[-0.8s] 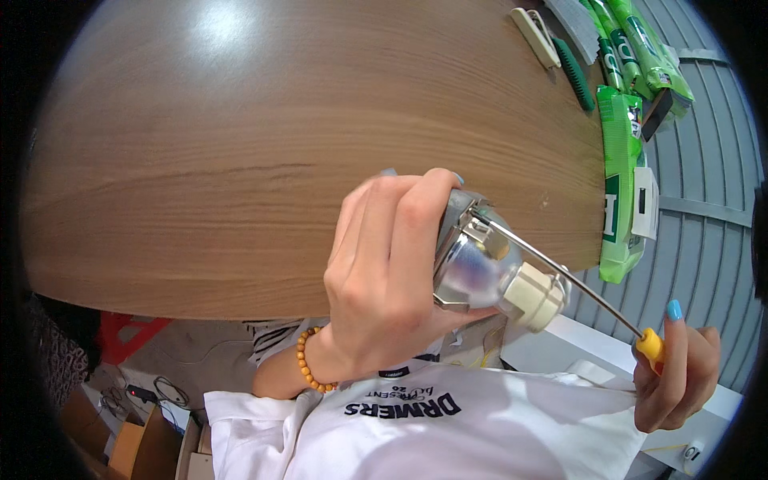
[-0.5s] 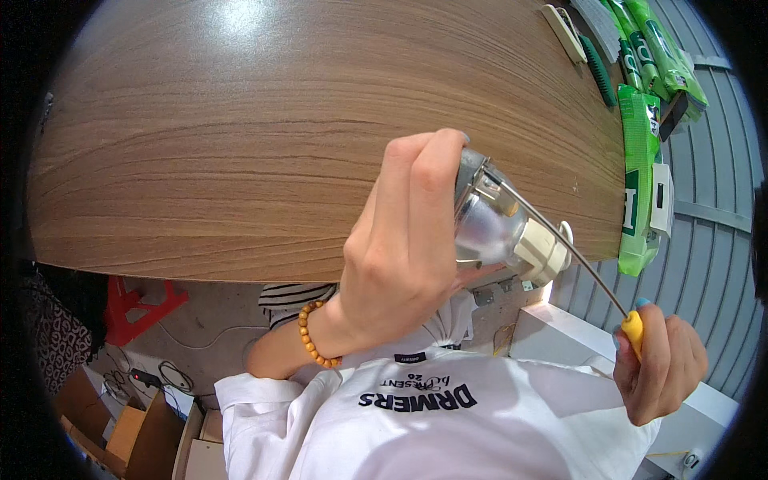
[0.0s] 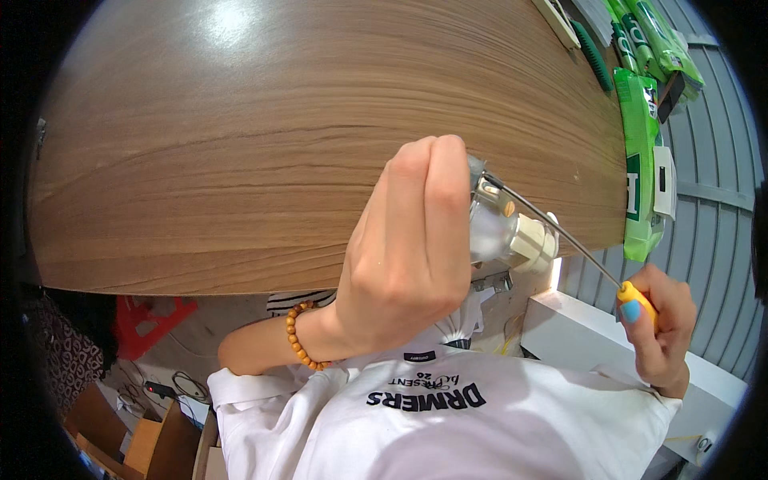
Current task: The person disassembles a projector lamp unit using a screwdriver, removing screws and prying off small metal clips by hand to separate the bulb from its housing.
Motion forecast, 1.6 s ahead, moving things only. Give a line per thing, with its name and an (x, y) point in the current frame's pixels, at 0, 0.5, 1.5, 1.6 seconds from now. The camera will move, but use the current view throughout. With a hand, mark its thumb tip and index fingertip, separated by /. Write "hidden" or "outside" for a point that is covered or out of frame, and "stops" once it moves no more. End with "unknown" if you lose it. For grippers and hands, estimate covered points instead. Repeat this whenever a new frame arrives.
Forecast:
projector lamp unit: (499, 223) (486, 216) (438, 215) (439, 215)
yellow-handled screwdriver: (583, 251) (565, 241) (536, 260) (538, 259)
left hand: (465, 222)/(444, 139) (461, 223)/(446, 133) (466, 227)/(417, 128) (466, 226)/(420, 126)
right hand: (618, 310)/(620, 306) (612, 282)/(614, 314) (598, 305)/(612, 270) (597, 305)/(613, 271)

